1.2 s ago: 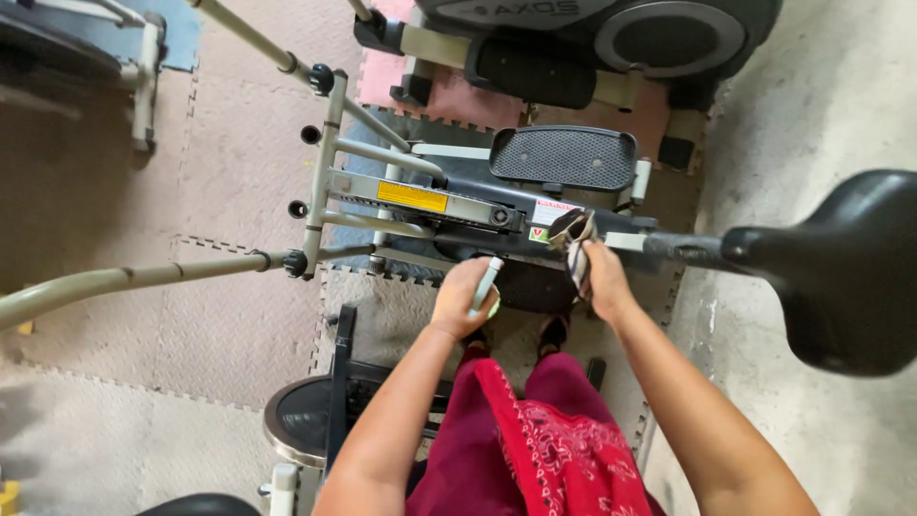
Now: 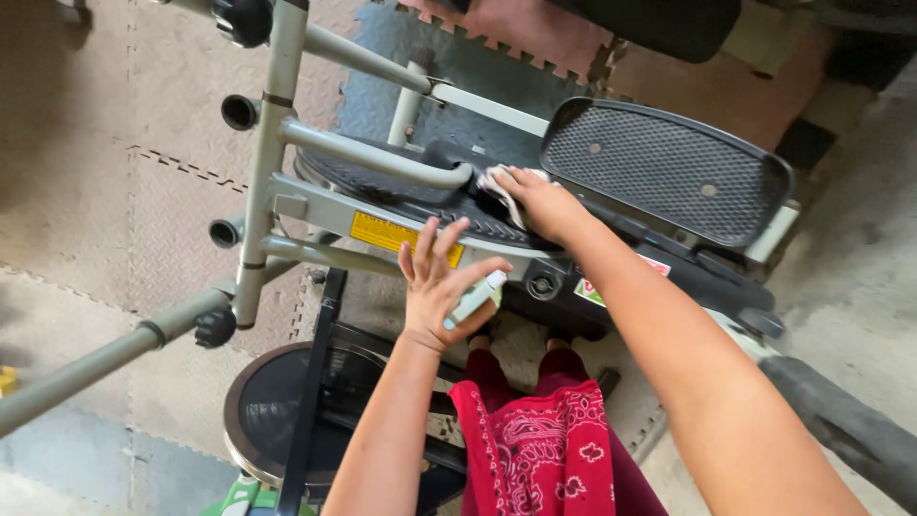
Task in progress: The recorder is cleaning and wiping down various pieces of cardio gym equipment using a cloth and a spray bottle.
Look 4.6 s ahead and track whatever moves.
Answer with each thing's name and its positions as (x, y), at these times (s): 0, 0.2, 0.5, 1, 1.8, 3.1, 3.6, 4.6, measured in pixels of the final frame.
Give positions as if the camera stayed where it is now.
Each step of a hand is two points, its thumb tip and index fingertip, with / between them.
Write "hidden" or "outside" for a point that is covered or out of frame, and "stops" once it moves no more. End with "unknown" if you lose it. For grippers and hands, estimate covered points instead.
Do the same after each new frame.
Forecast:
light green spray bottle: (477, 301) (475, 300) (474, 299) (486, 303) (487, 320) (540, 393) (528, 398) (453, 393)
patterned white and brown cleaning cloth: (504, 188) (474, 170) (472, 166) (586, 235) (669, 334) (608, 328) (625, 341) (529, 293)
left hand: (491, 300)/(503, 270) (491, 299)/(504, 271) (492, 298)/(504, 271) (500, 298)/(513, 276) (498, 318)/(519, 292) (542, 400)/(558, 368) (532, 409)/(535, 376) (473, 393)/(456, 370)
right hand: (524, 206)/(496, 176) (472, 179)/(457, 150) (471, 173)/(452, 156) (592, 274)/(569, 243) (664, 336)/(645, 312) (629, 308)/(626, 294) (634, 331)/(624, 318) (552, 326)/(543, 303)

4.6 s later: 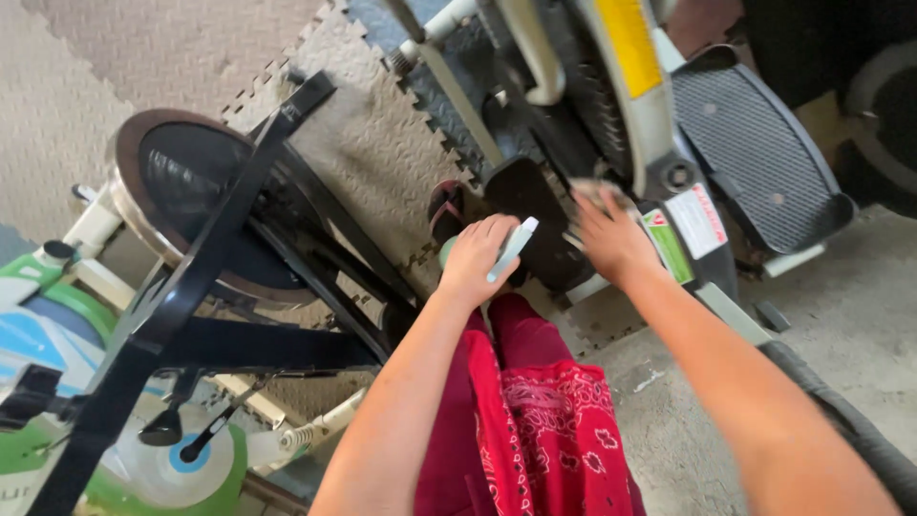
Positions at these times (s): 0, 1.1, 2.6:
light green spray bottle: (494, 252) (462, 205) (464, 278)
patterned white and brown cleaning cloth: (592, 205) hidden (515, 239)
left hand: (514, 263)/(516, 230) (486, 218)/(486, 182) (501, 267)/(498, 255)
right hand: (597, 245)/(596, 222) (574, 200)/(563, 178) (530, 242)/(518, 232)

